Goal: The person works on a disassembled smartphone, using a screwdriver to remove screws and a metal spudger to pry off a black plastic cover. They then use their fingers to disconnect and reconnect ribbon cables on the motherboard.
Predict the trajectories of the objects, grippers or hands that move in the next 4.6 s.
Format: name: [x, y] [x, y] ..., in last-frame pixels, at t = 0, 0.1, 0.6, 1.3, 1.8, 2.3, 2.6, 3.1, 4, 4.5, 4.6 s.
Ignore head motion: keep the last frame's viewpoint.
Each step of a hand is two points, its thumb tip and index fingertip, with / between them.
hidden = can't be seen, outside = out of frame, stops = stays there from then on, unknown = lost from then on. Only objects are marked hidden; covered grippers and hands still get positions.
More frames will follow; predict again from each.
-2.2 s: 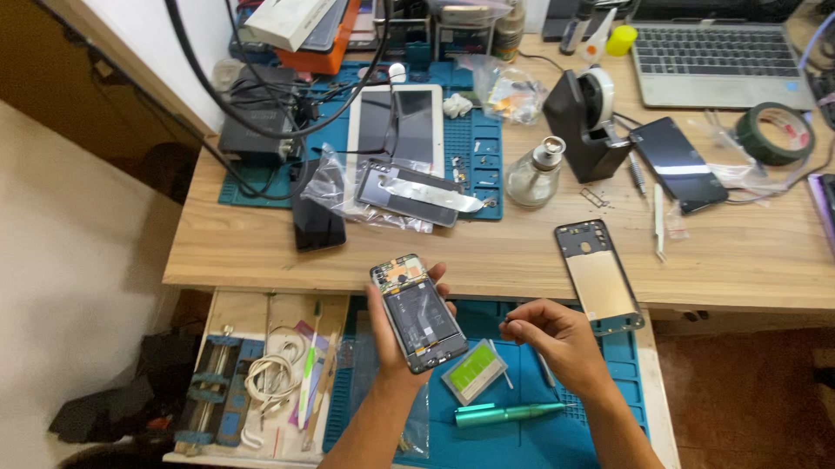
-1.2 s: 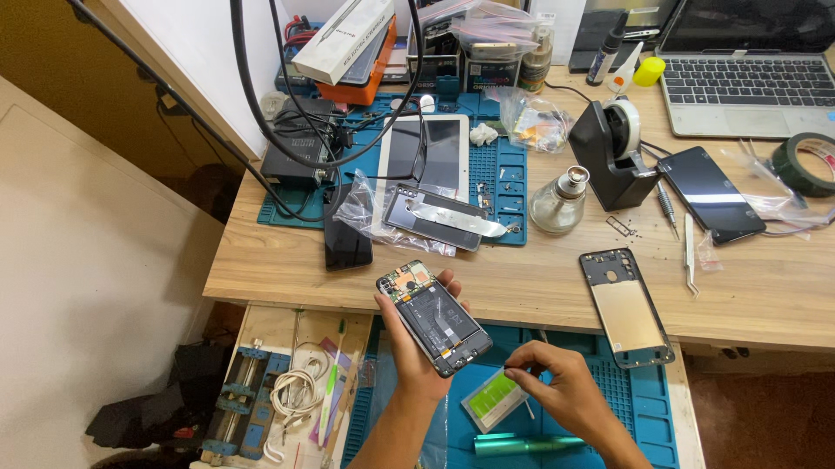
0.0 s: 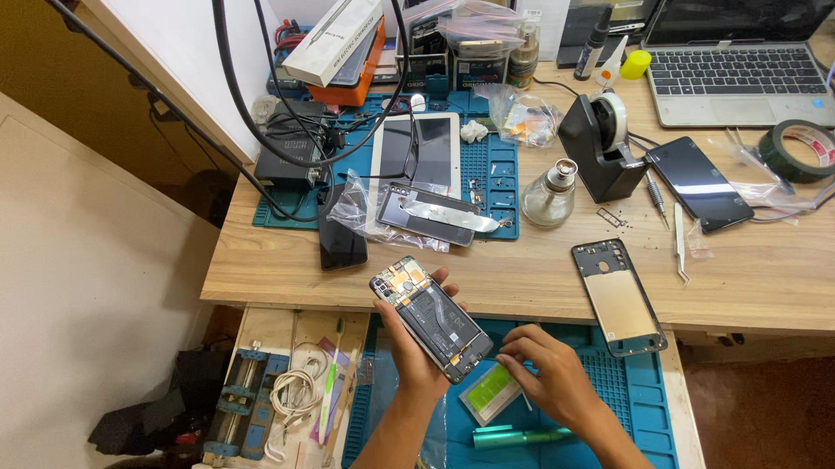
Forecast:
disassembled smartphone: [431, 319] [433, 320] [471, 323] [502, 315] [517, 392] [448, 315] [462, 322] [492, 336] [465, 322] [411, 301] [413, 302]
precision screwdriver with red cap: [656, 198] [656, 198] [656, 198] [656, 198] [656, 198] [656, 198] [656, 198] [657, 181] [733, 217] [657, 282] [591, 321]
left hand: [376, 306]/[420, 269] [380, 309]/[422, 271] [433, 331]/[466, 288] [391, 306]/[458, 269] [499, 370]/[525, 361] [445, 315]/[445, 296] [461, 319]/[460, 303] [492, 333]/[488, 319] [459, 320]/[459, 307] [399, 299]/[402, 281] [404, 299]/[407, 280]
right hand: [501, 361]/[500, 358] [498, 364]/[496, 340] [498, 385]/[487, 334] [546, 367]/[522, 321] [587, 406]/[536, 294] [543, 421]/[537, 414] [564, 388]/[562, 379] [661, 191]/[672, 188] [723, 216]/[726, 206] [652, 287]/[648, 277] [577, 328]/[574, 326]

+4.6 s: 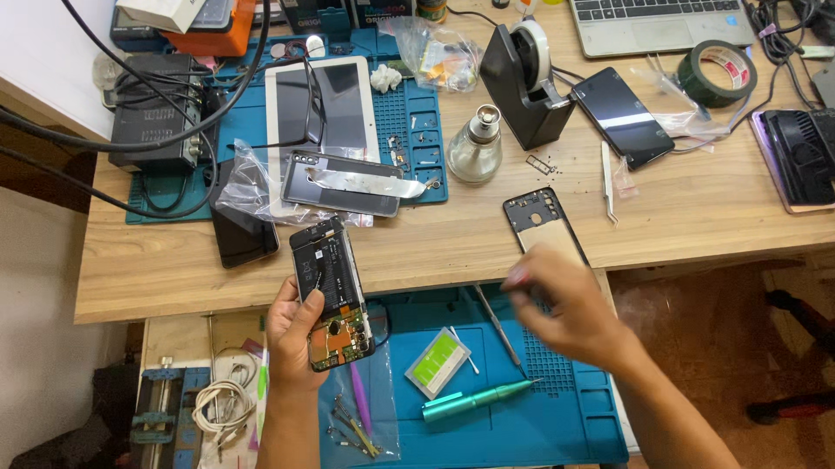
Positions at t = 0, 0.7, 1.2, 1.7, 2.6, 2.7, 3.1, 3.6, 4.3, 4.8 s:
disassembled smartphone: [331, 294] [366, 301] [427, 305] [428, 299] [423, 293] [424, 292] [425, 293] [426, 292] [401, 277] [405, 263]
precision screwdriver with red cap: [524, 287] [458, 332] [562, 235] [491, 224] [442, 223] [443, 223] [426, 229] [412, 229] [429, 220] [443, 222]
left hand: [319, 294]/[322, 269] [354, 300]/[355, 285] [420, 304]/[420, 287] [419, 302]/[428, 290] [413, 301]/[422, 296] [414, 301]/[421, 299] [416, 300]/[423, 298] [414, 301]/[422, 297] [415, 320]/[368, 292] [399, 307]/[368, 257]
right hand: [512, 296]/[508, 294] [468, 318]/[471, 320] [556, 238]/[546, 220] [474, 245]/[482, 235] [437, 238]/[434, 207] [435, 237]/[432, 209] [437, 237]/[424, 224] [426, 233]/[417, 224] [427, 225]/[435, 208] [450, 229]/[457, 213]

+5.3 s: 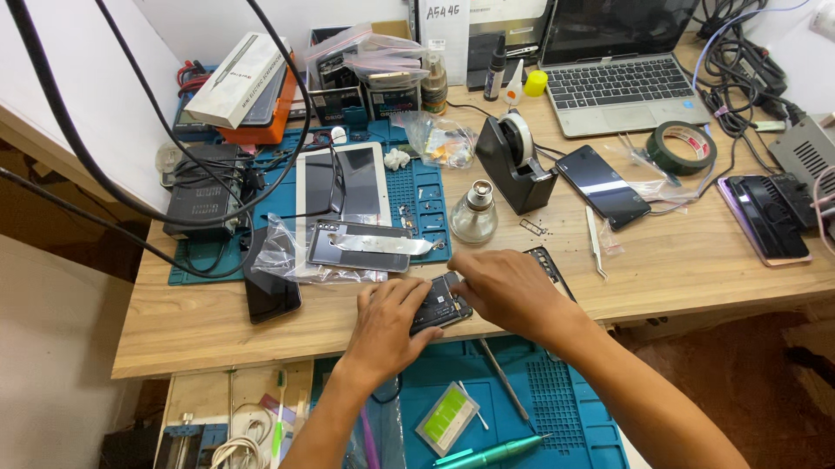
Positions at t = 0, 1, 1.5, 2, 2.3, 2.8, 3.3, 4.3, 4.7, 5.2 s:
disassembled smartphone: [420, 310] [421, 314] [420, 312] [423, 311] [423, 311] [416, 316] [416, 316] [415, 310] [414, 315] [428, 327]
precision screwdriver with red cap: [459, 281] [467, 291] [472, 293] [478, 292] [487, 294] [573, 280] [640, 309] [490, 376] [492, 404] [492, 404]
left hand: [440, 332]/[432, 284] [438, 333]/[433, 287] [439, 334]/[434, 287] [440, 334]/[434, 287] [445, 332]/[436, 282] [490, 301]/[490, 299] [504, 253]/[504, 254] [385, 299]/[411, 276] [390, 304]/[402, 276] [430, 356]/[423, 287]
right hand: [456, 287]/[463, 273] [474, 307]/[453, 279] [459, 310]/[461, 272] [470, 302]/[465, 276] [484, 302]/[483, 275] [562, 288]/[574, 260] [628, 317]/[654, 296] [486, 381]/[494, 383] [478, 354]/[485, 339] [450, 346]/[437, 353]

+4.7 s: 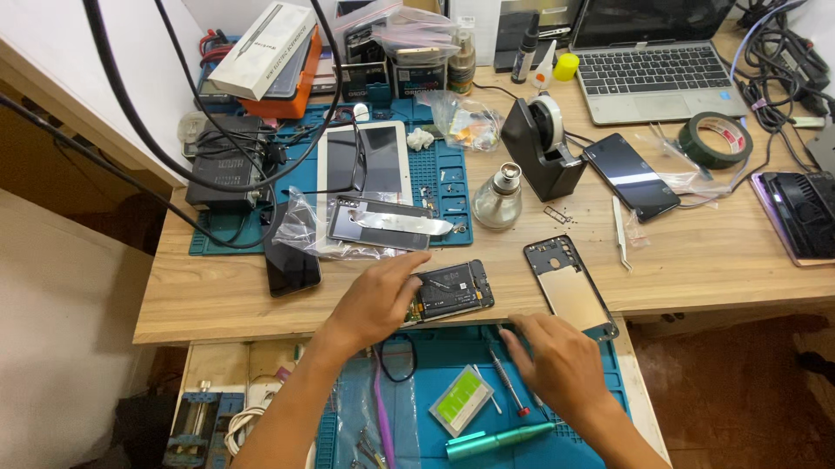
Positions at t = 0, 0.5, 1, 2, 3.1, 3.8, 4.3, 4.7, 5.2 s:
disassembled smartphone: [438, 294] [450, 308] [465, 371] [471, 392] [475, 390] [474, 390] [463, 401] [461, 400] [473, 386]
left hand: [417, 282]/[429, 254] [454, 336]/[450, 266] [460, 327]/[470, 312] [469, 353]/[473, 340] [472, 353]/[478, 334] [466, 350]/[471, 334] [451, 345]/[463, 338] [452, 344]/[463, 339] [455, 343]/[462, 328]
right hand: [503, 336]/[510, 322] [474, 327]/[460, 334] [488, 345]/[473, 348] [488, 340]/[486, 324] [494, 344]/[494, 330] [506, 337]/[498, 323] [505, 340]/[489, 333] [503, 337]/[487, 330] [497, 349]/[489, 340]

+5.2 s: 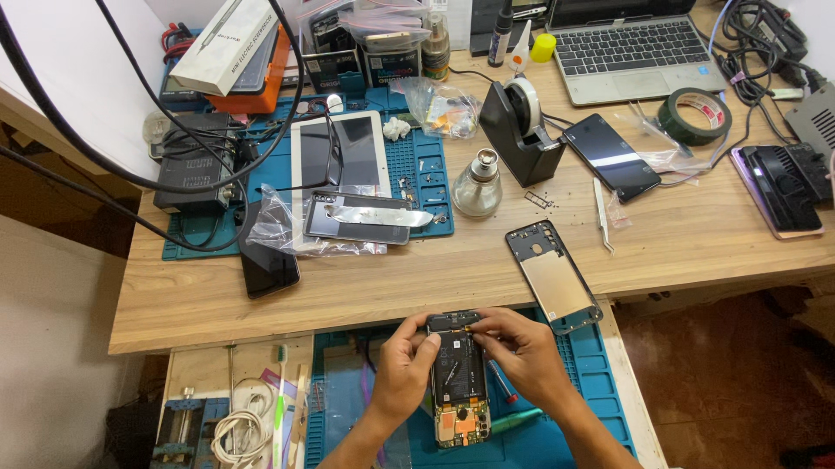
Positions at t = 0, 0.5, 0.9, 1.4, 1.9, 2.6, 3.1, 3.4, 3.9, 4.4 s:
disassembled smartphone: [458, 378] [459, 378] [460, 384] [455, 392] [429, 369] [394, 357] [394, 360] [411, 375] [360, 354] [369, 360]
metal spudger: [517, 366] [517, 366] [517, 366] [517, 366] [517, 366] [499, 351] [484, 363] [480, 365] hidden hidden
left hand: [436, 336]/[444, 321] [439, 339]/[447, 318] [439, 339]/[450, 324] [439, 341]/[451, 339] [405, 321]/[418, 312] [363, 310]/[379, 298] [366, 311]/[381, 300] [391, 319]/[406, 310] [331, 307]/[346, 293] [343, 310]/[358, 295]
right hand: [479, 340]/[471, 332] [477, 341]/[470, 330] [474, 341]/[469, 323] [466, 343]/[464, 325] [510, 316]/[510, 304] [515, 365]/[512, 359] [505, 379]/[512, 378] [502, 379]/[498, 381] [493, 366]/[456, 332] [495, 360]/[465, 329]

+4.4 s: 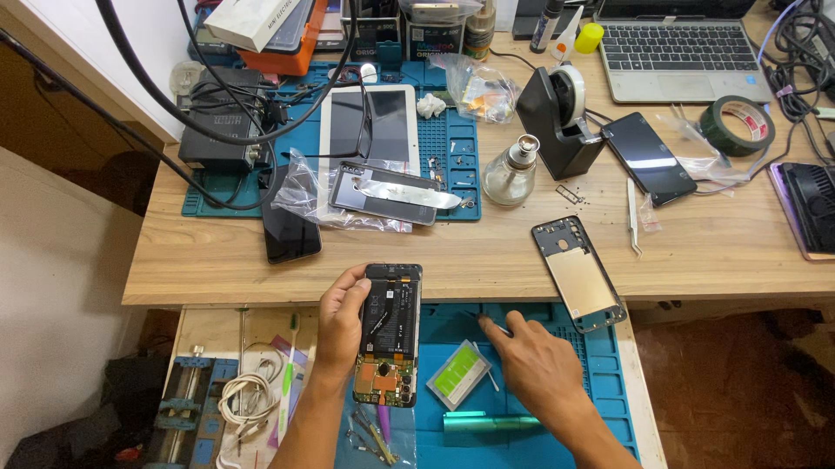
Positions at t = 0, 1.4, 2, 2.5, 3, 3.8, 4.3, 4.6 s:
disassembled smartphone: [388, 335] [458, 374] [460, 375] [460, 376] [457, 377] [451, 378] stops
metal spudger: hidden [545, 344] [544, 343] [540, 355] [507, 380] [499, 387] [499, 386] [543, 352]
left hand: [365, 282]/[381, 269] [443, 321]/[460, 298] [446, 324]/[462, 301] [446, 323]/[463, 303] [444, 320]/[458, 306] [440, 319]/[456, 306] stops
right hand: [511, 348]/[483, 315] [500, 338]/[494, 325] [496, 332]/[488, 327] [488, 337]/[485, 331] [471, 359]/[474, 348] [465, 366]/[468, 355] [466, 366]/[469, 355] [510, 335]/[509, 321]

